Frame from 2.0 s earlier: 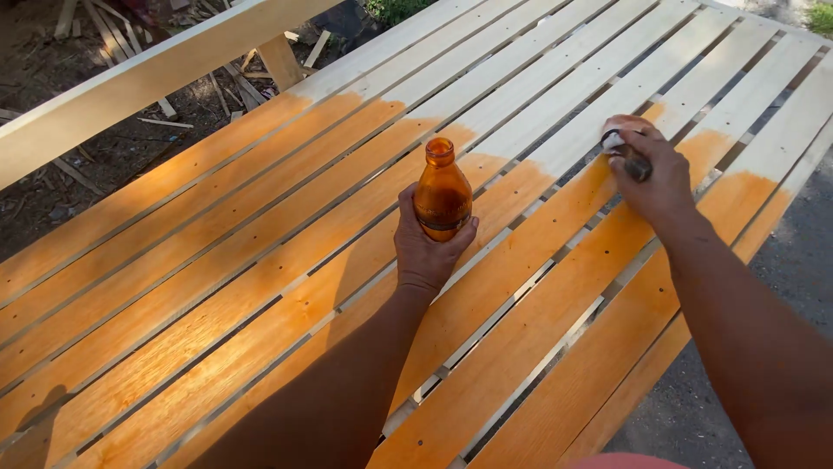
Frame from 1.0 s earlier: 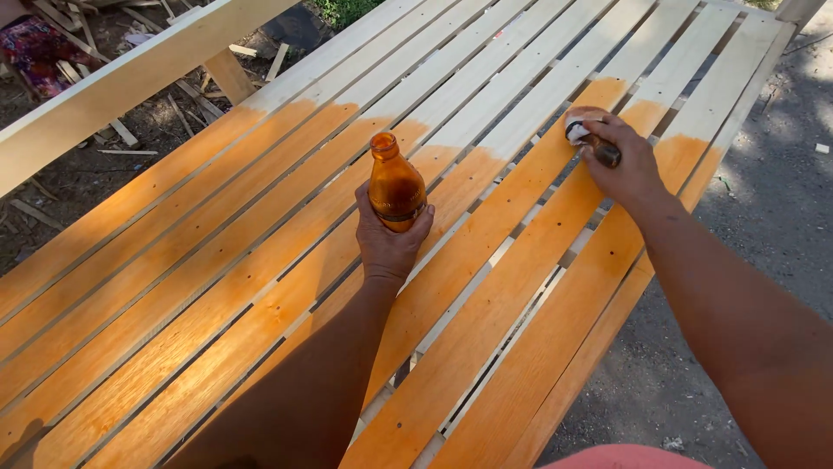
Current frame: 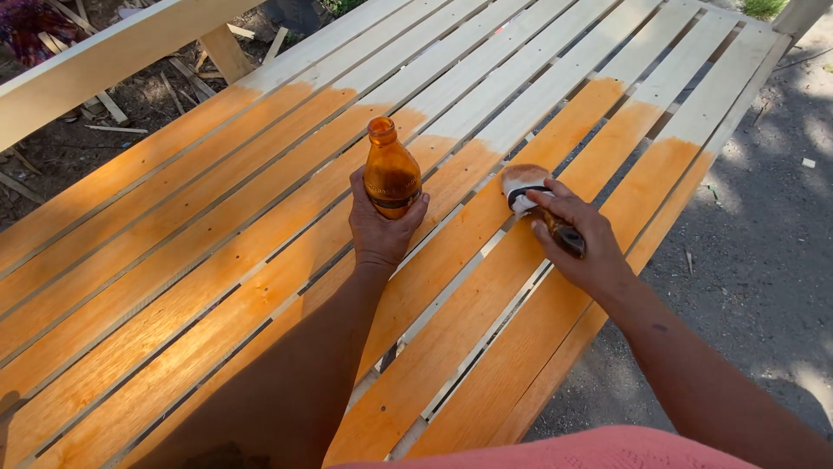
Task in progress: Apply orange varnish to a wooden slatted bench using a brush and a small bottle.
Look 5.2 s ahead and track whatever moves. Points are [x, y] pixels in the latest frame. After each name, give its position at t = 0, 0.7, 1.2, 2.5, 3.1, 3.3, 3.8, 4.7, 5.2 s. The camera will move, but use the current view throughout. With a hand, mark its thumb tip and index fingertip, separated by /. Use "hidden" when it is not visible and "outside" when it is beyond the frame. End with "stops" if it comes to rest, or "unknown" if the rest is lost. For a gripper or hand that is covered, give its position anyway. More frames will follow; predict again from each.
small amber glass bottle: [392, 173] [391, 176] [394, 176] [390, 171] [390, 165] [391, 168] [342, 188] [237, 227] [303, 229]
cloth-wrapped paintbrush: [539, 208] [524, 142] [486, 205] [493, 163] [534, 103] [517, 120] [436, 232] [356, 354] [447, 180]
left hand: [428, 197]/[384, 169] [428, 197]/[381, 170] [430, 197]/[386, 168] [428, 198]/[383, 167] [426, 191]/[381, 162] [429, 187]/[383, 158] [384, 210]/[329, 187] [286, 247]/[224, 233] [328, 276]/[275, 234]
right hand: [535, 228]/[530, 194] [520, 157]/[517, 130] [489, 210]/[484, 180] [490, 179]/[482, 156] [528, 114]/[523, 100] [512, 130]/[509, 112] [439, 249]/[426, 217] [357, 379]/[335, 348] [477, 165]/[447, 182]

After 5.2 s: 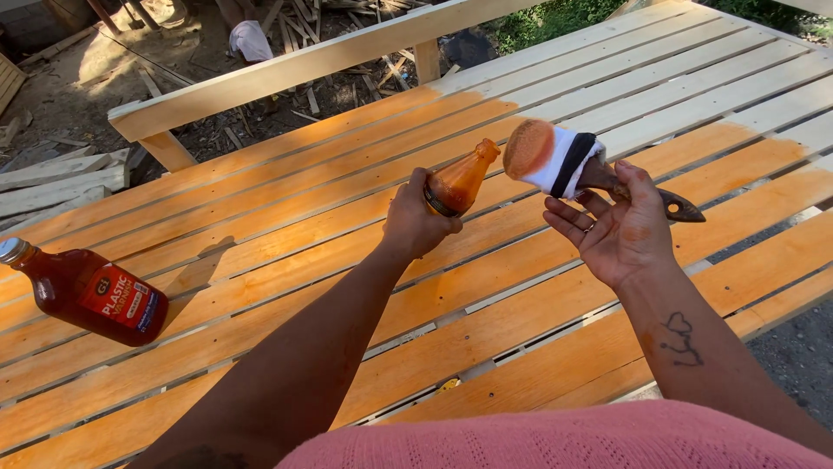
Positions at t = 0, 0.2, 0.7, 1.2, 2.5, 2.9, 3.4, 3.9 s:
small amber glass bottle: [456, 184] [455, 183] [477, 155] [491, 153] [469, 134] [467, 135] stops
cloth-wrapped paintbrush: [588, 171] [589, 165] [578, 181] [584, 128] [568, 191] [711, 107] [631, 130] [708, 123]
left hand: [461, 224]/[434, 182] [453, 224]/[436, 176] [452, 189]/[461, 132] [507, 192]/[478, 149] [495, 153]/[458, 132] [494, 152]/[456, 130] stops
right hand: [620, 163]/[587, 174] [620, 157]/[589, 166] [587, 175]/[576, 164] [591, 127]/[585, 108] [561, 211]/[558, 180] [701, 112]/[707, 96] [623, 139]/[623, 118] [705, 134]/[707, 120]

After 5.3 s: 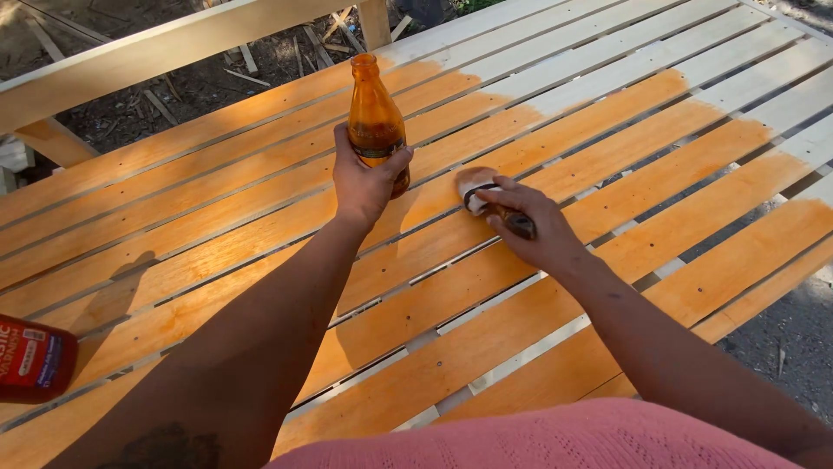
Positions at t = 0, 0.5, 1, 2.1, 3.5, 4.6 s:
small amber glass bottle: [376, 126] [314, 158] [265, 208] [434, 180] [413, 130] [396, 137]
cloth-wrapped paintbrush: [492, 202] [371, 272] [555, 176] [503, 253] [536, 188] [491, 165]
left hand: [405, 148]/[364, 127] [353, 172]/[306, 156] [310, 225]/[266, 215] [469, 206]/[422, 174] [451, 161]/[402, 139] [430, 161]/[381, 141]
right hand: [490, 218]/[481, 191] [373, 290]/[354, 261] [540, 194]/[545, 162] [496, 283]/[493, 246] [531, 218]/[518, 184] [483, 184]/[477, 154]

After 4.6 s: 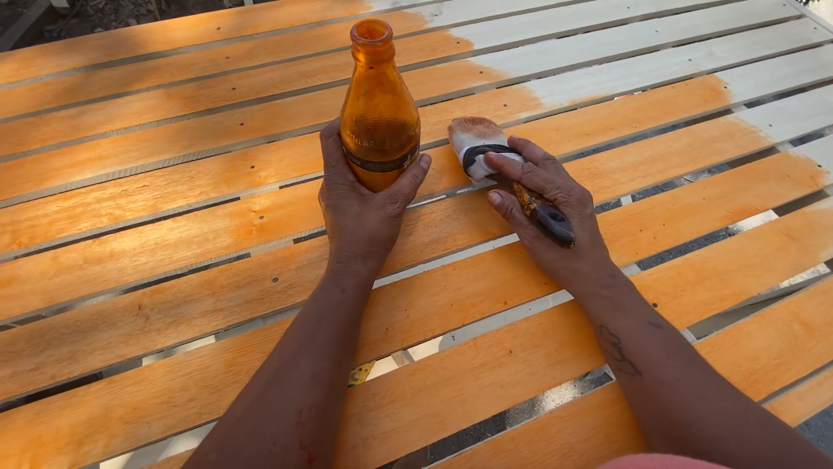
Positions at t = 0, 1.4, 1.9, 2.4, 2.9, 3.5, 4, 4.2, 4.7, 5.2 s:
small amber glass bottle: [380, 115] [363, 108] [365, 111] [369, 114] [382, 105] [379, 131] [385, 148] [392, 153] [439, 135] [549, 121]
cloth-wrapped paintbrush: [505, 176] [498, 172] [501, 171] [506, 173] [514, 176] [561, 239] [593, 241] [777, 188] [778, 240] [708, 122]
left hand: [423, 157]/[359, 116] [411, 151]/[350, 114] [414, 150]/[351, 113] [419, 149]/[356, 113] [424, 147]/[375, 114] [416, 155]/[365, 115] [424, 173]/[374, 144] [434, 173]/[378, 144] [479, 167]/[426, 133] [570, 175]/[533, 115]
right hand: [490, 200]/[489, 158] [480, 191]/[480, 152] [485, 192]/[484, 152] [488, 196]/[489, 158] [494, 195]/[497, 157] [529, 267]/[543, 226] [574, 269]/[580, 234] [756, 200]/[770, 172] [760, 267]/[767, 229] [764, 103]/[693, 113]

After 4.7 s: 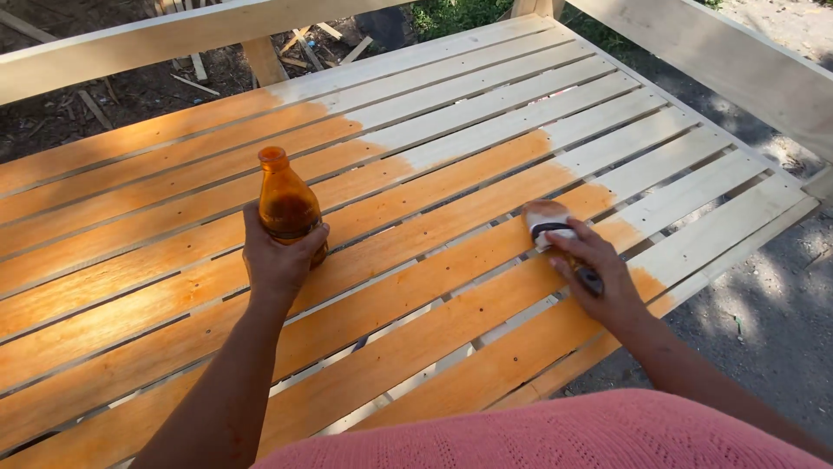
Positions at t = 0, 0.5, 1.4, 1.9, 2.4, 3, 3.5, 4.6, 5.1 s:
small amber glass bottle: [289, 207] [366, 185] [355, 138] [307, 145] [270, 157] stops
cloth-wrapped paintbrush: [560, 242] [478, 168] [450, 151] [422, 115] [491, 112] [484, 124] [463, 132] [478, 117] [364, 178]
left hand: [326, 225]/[280, 206] [386, 221]/[358, 181] [337, 175]/[333, 120] [338, 166]/[294, 142] [307, 169]/[257, 155] stops
right hand: [554, 264]/[550, 235] [495, 154]/[476, 160] [461, 142]/[447, 140] [427, 106]/[423, 104] [481, 119]/[488, 99] [472, 141]/[475, 119] [461, 143]/[458, 124] [471, 118]/[467, 120] [371, 189]/[360, 172]

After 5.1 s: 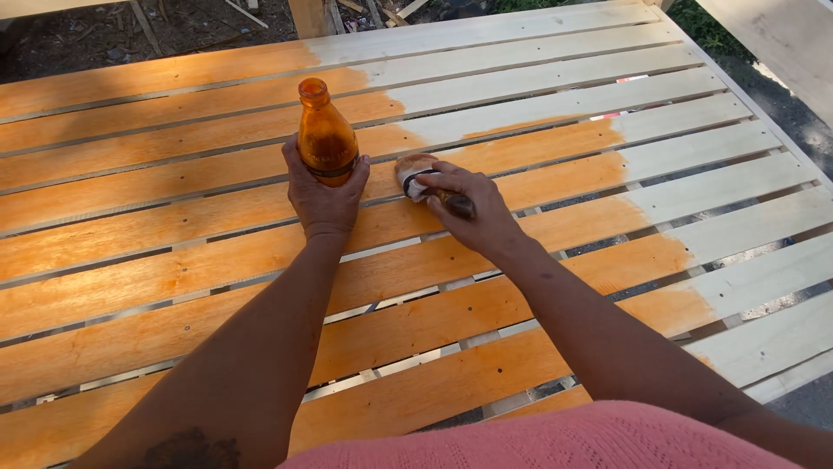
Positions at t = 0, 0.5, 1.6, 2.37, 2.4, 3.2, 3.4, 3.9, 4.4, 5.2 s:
small amber glass bottle: [327, 138] [329, 138] [326, 144] [324, 141] [322, 141] [322, 158] [314, 180] [224, 251] [284, 248] [405, 171]
cloth-wrapped paintbrush: [431, 186] [405, 181] [522, 124] [395, 149] [383, 156] [520, 205] [491, 208] [441, 168] [491, 166] [529, 185]
left hand: [366, 158]/[311, 134] [369, 159]/[313, 134] [366, 164]/[311, 138] [366, 158]/[310, 136] [366, 157]/[310, 137] [363, 181]/[308, 150] [359, 203]/[304, 174] [276, 268]/[217, 247] [328, 279]/[275, 242] [376, 213]/[377, 138]
right hand: [436, 202]/[428, 178] [401, 198]/[391, 175] [518, 128]/[513, 113] [400, 165]/[392, 140] [378, 175]/[367, 150] [515, 210]/[507, 189] [485, 211]/[495, 184] [422, 167]/[439, 152] [479, 159]/[500, 155] [543, 182]/[524, 165]

